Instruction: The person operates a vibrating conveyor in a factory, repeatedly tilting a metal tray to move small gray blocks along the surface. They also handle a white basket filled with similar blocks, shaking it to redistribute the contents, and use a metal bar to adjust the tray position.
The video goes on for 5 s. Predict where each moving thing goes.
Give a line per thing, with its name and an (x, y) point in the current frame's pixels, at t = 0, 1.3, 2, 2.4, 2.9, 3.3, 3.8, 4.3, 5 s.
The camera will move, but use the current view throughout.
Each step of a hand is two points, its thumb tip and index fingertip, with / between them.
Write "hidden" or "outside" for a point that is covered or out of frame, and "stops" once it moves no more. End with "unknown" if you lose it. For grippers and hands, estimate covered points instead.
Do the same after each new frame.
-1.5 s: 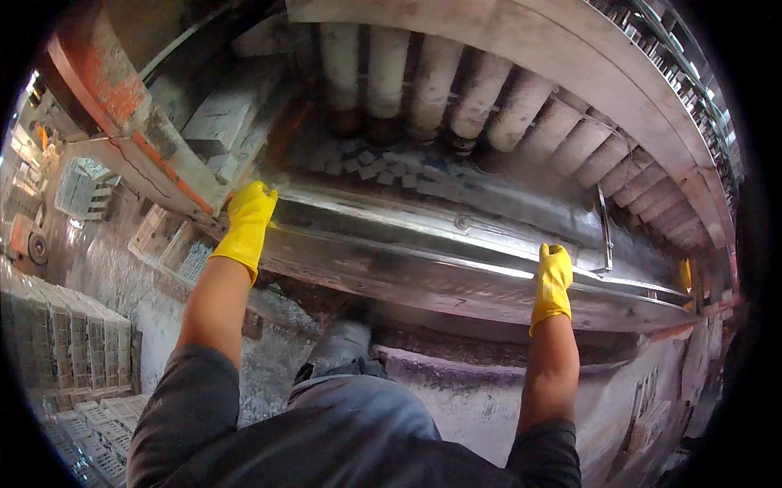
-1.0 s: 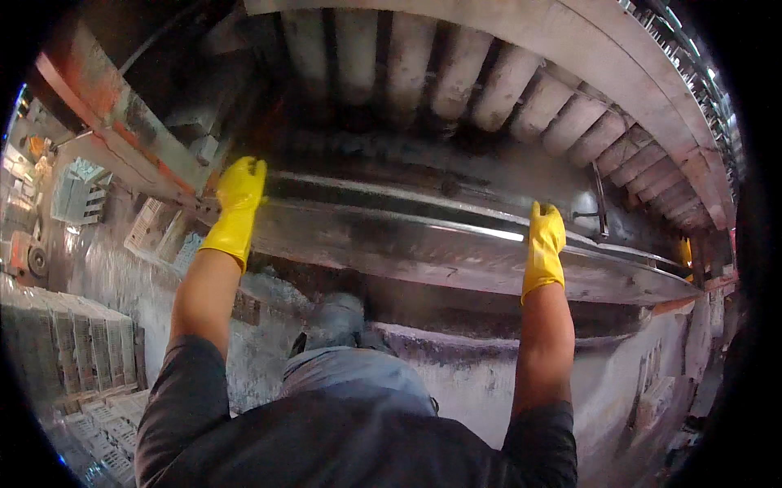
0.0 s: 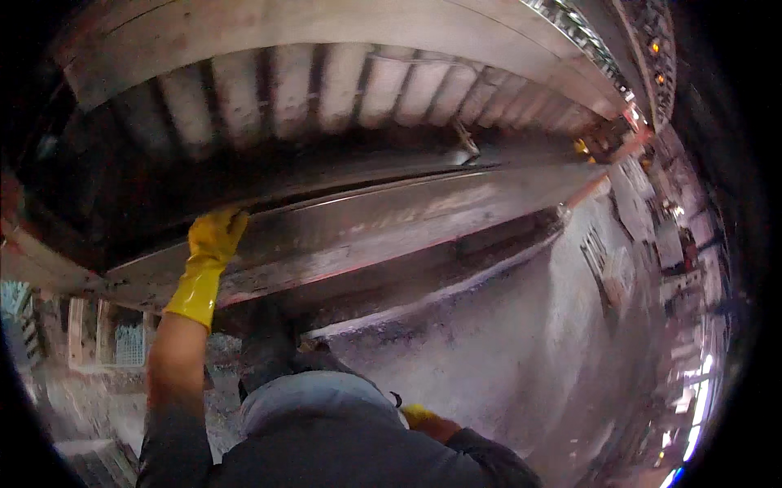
left hand: (248, 215)/(241, 207) (251, 228)/(243, 214) (340, 232)/(332, 199) (351, 244)/(338, 209) (352, 239)/(340, 205) (360, 233)/(350, 198) (368, 229)/(350, 204) (377, 216)/(363, 201) (373, 201)/(363, 186)
right hand: (396, 404)/(401, 406) (386, 387)/(389, 385) (512, 198)/(520, 189) (532, 174)/(523, 175) (533, 172)/(523, 170) (533, 173)/(523, 170) (512, 177)/(510, 170) (422, 199)/(427, 174) (456, 409)/(458, 410)

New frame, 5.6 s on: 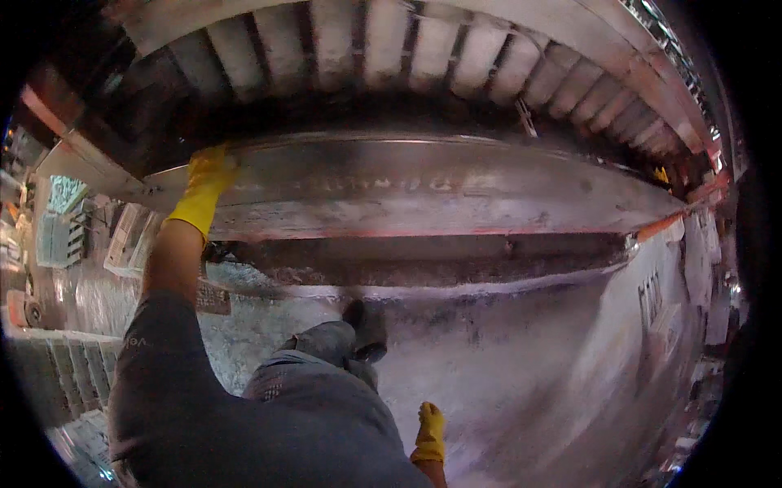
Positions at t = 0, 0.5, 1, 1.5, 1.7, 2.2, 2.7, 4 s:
pile of small gray blocks: (270, 123) (270, 123) (270, 123) (286, 118) (285, 118) (283, 116) (278, 114) (295, 117)
left hand: (246, 165)/(231, 144) (247, 180)/(242, 162) (256, 145)/(262, 136) (299, 125)/(304, 115) (303, 129)/(301, 121) (313, 123)/(306, 122) (310, 126)/(311, 108) (340, 122)/(336, 99)
right hand: (425, 400)/(423, 399) (439, 260)/(454, 246) (397, 143)/(406, 149) (387, 146)/(394, 144) (386, 145)/(393, 141) (385, 146)/(391, 139) stops

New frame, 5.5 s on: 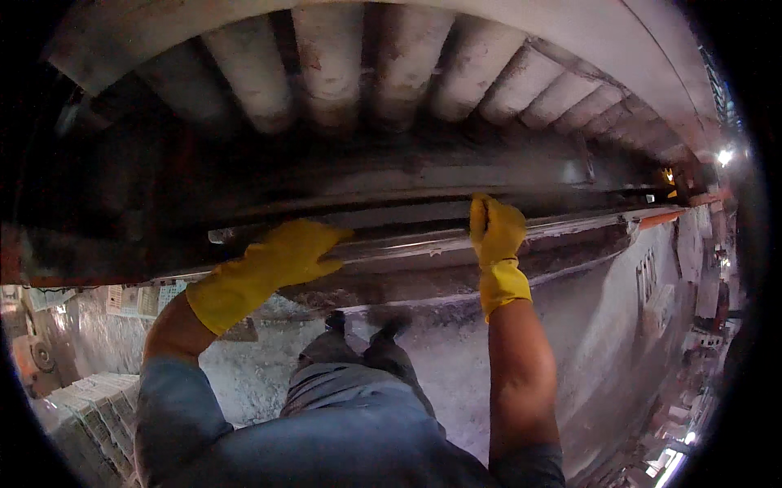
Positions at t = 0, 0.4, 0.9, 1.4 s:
left hand: (338, 267)/(349, 236) (348, 241)/(357, 203) (343, 183)/(336, 149) (309, 147)/(312, 139)
right hand: (474, 200)/(479, 204) (478, 203)/(477, 199) (476, 211)/(479, 202) (477, 217)/(481, 205)

